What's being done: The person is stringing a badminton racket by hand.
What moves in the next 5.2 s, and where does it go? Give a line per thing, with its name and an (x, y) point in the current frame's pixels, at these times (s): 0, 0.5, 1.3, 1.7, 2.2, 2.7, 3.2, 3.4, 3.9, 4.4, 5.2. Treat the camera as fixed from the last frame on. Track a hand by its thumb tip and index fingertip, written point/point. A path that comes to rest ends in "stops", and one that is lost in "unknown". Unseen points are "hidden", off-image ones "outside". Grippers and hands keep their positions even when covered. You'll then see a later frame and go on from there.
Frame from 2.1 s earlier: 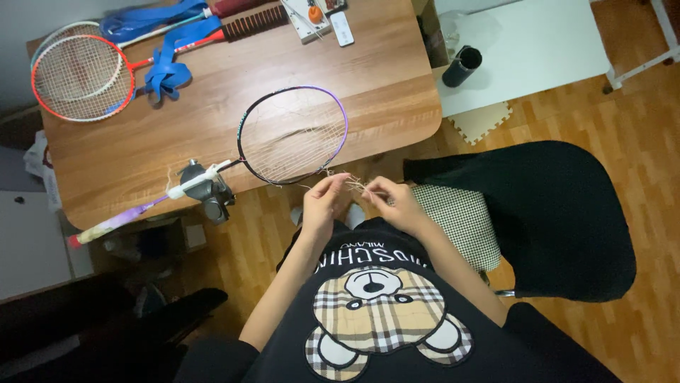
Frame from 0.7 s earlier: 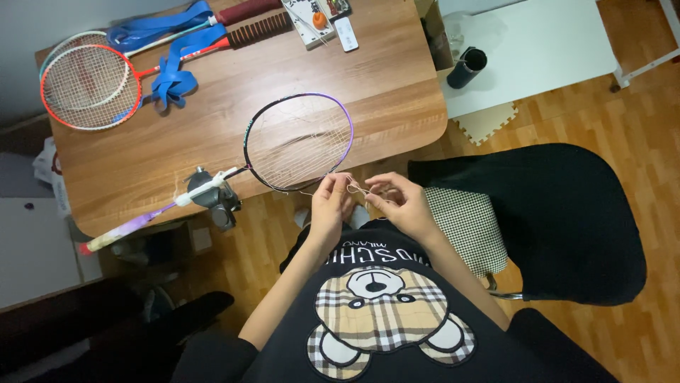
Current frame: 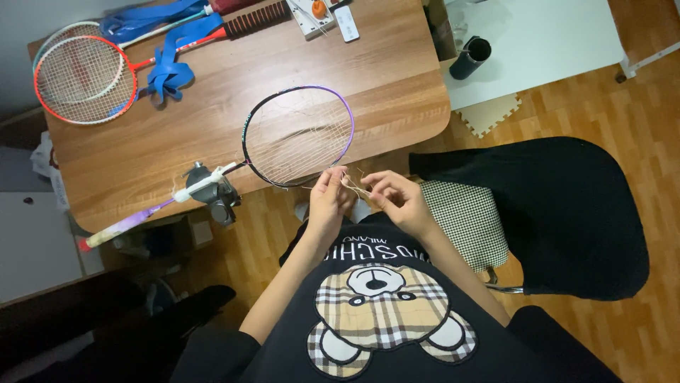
thin white racket string: (357, 188) (360, 191) (368, 189) (363, 187) (363, 186) (354, 171) (245, 91) (260, 84) (273, 31) (313, 63) (323, 75)
left hand: (335, 171)/(346, 170) (345, 175)/(353, 176) (345, 179)/(352, 182) (346, 176)/(353, 179) (317, 165)/(325, 166) (324, 190)/(316, 193) (156, 70)/(158, 69) (196, 72)/(197, 64) outside (318, 95)/(317, 89) (312, 108)/(310, 94)
right hand: (372, 193)/(374, 192) (361, 200)/(370, 182) (407, 165)/(398, 165) (392, 200)/(373, 178) (417, 204)/(415, 212) (382, 160)/(381, 149) (315, 111)/(315, 110) (314, 93)/(310, 95) (293, 31)/(301, 10) outside unknown

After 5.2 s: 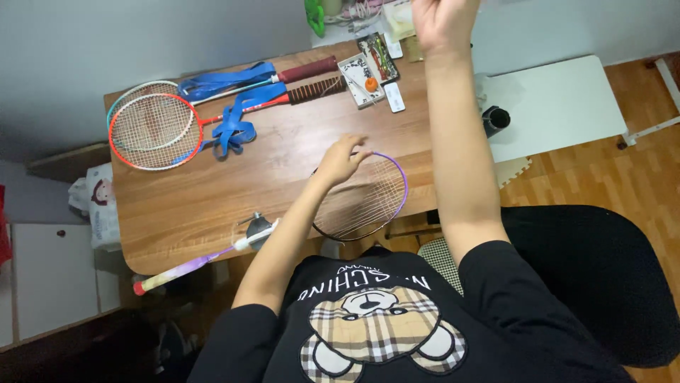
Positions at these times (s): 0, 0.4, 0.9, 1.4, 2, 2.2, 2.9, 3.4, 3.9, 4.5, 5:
thin white racket string: (377, 122) (338, 134) (324, 125) (322, 104) (325, 138) (319, 136) (322, 136) (320, 136) (321, 136) (320, 136) (315, 138)
left hand: (365, 151)/(363, 138) (328, 124)/(332, 125) (314, 129)/(307, 96) (315, 123)/(304, 106) (308, 173)/(315, 165) (324, 168)/(329, 161) (348, 164)/(349, 161) stops

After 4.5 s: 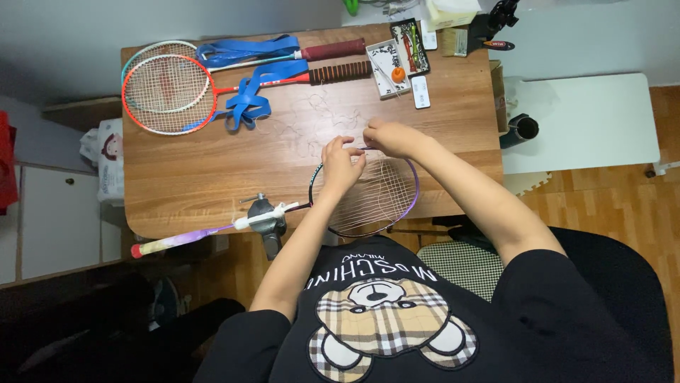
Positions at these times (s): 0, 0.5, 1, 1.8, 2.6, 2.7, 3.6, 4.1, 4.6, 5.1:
thin white racket string: (336, 124) (330, 127) (364, 196) (381, 220) (389, 261) (384, 262) (375, 243) (405, 242) (349, 243) (396, 234)
left hand: (364, 156)/(363, 155) (365, 161)/(361, 160) (369, 210)/(363, 208) (379, 233)/(381, 224) (333, 239)/(335, 244) (339, 238)/(340, 237) (365, 257)/(366, 261) (389, 243)/(391, 238) (315, 264)/(317, 257) (371, 235)/(370, 227)
right hand: (369, 145)/(371, 142) (368, 155)/(363, 149) (372, 202)/(371, 197) (388, 217)/(390, 213) (407, 270)/(407, 271) (405, 277)/(405, 283) (388, 226)/(385, 224) (438, 279)/(443, 284) (389, 236)/(378, 230) (463, 277)/(464, 287)

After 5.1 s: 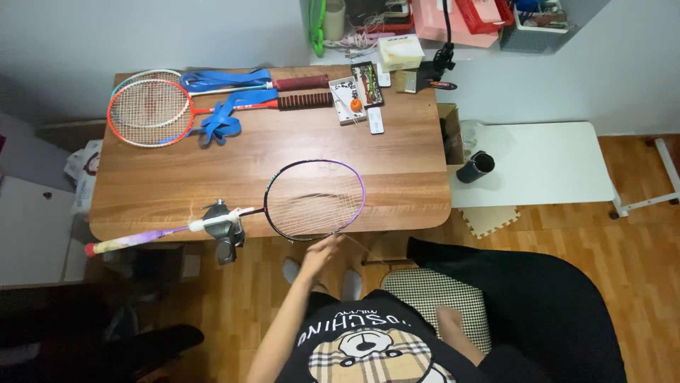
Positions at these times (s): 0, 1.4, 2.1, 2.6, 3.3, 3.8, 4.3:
thin white racket string: (363, 249) (364, 244) (319, 247) (326, 239) (337, 230) (328, 227) (327, 226)
left hand: (332, 242)/(334, 236) (325, 239)/(336, 230) (280, 295)/(272, 303) (324, 246)/(325, 241) (337, 240)/(339, 235) (318, 235)/(318, 229) (321, 235)/(320, 224)
right hand: (435, 301)/(437, 313) (399, 275)/(395, 275) (338, 231)/(338, 245) (346, 234)/(349, 227) (340, 232)/(337, 230) (336, 229)/(337, 226) (334, 229)/(337, 227)

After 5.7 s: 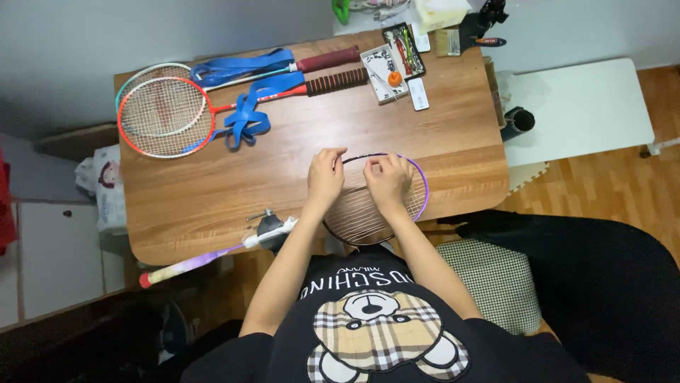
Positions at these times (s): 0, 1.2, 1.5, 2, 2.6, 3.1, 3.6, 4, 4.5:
thin white racket string: (359, 165) (363, 155) (364, 155) (367, 156) (297, 133) (271, 188) (253, 176) (252, 180) (281, 210)
left hand: (340, 158)/(345, 149) (357, 143)/(365, 140) (359, 145)/(365, 142) (366, 149)/(365, 155) (242, 116)/(241, 111) (266, 170)/(270, 161) (222, 166)/(228, 164) (152, 174)/(155, 171) (294, 202)/(304, 200)
right hand: (367, 164)/(371, 166) (366, 160)/(371, 164) (366, 162)/(370, 165) (366, 159)/(370, 162) (356, 135)/(350, 137) (260, 210)/(254, 216) (281, 202)/(269, 198) (320, 162)/(313, 153) (256, 251)/(260, 259)

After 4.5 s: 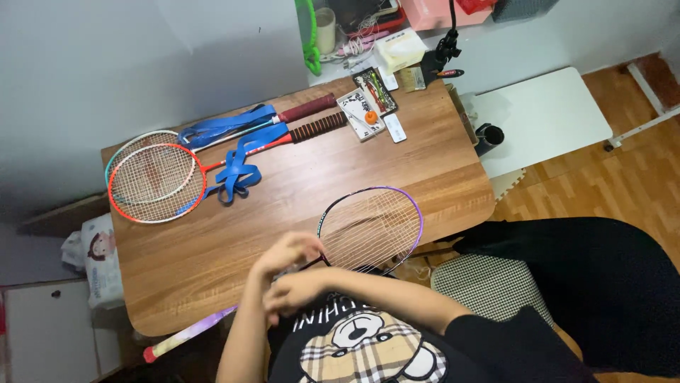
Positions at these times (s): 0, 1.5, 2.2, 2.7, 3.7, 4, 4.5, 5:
thin white racket string: (287, 261) (253, 227) (272, 218) stops
left hand: (298, 250)/(307, 247) (292, 207)/(297, 204) (331, 200)/(334, 198) (339, 181)/(340, 180) (354, 180)/(354, 179) (355, 184)/(356, 183) (355, 187)/(357, 186) (360, 195)/(360, 189)
right hand: (269, 306)/(274, 314) (313, 221)/(312, 232) (375, 144)/(381, 145) (355, 182)/(367, 181) (363, 164)/(365, 174) (363, 167)/(365, 176) stops

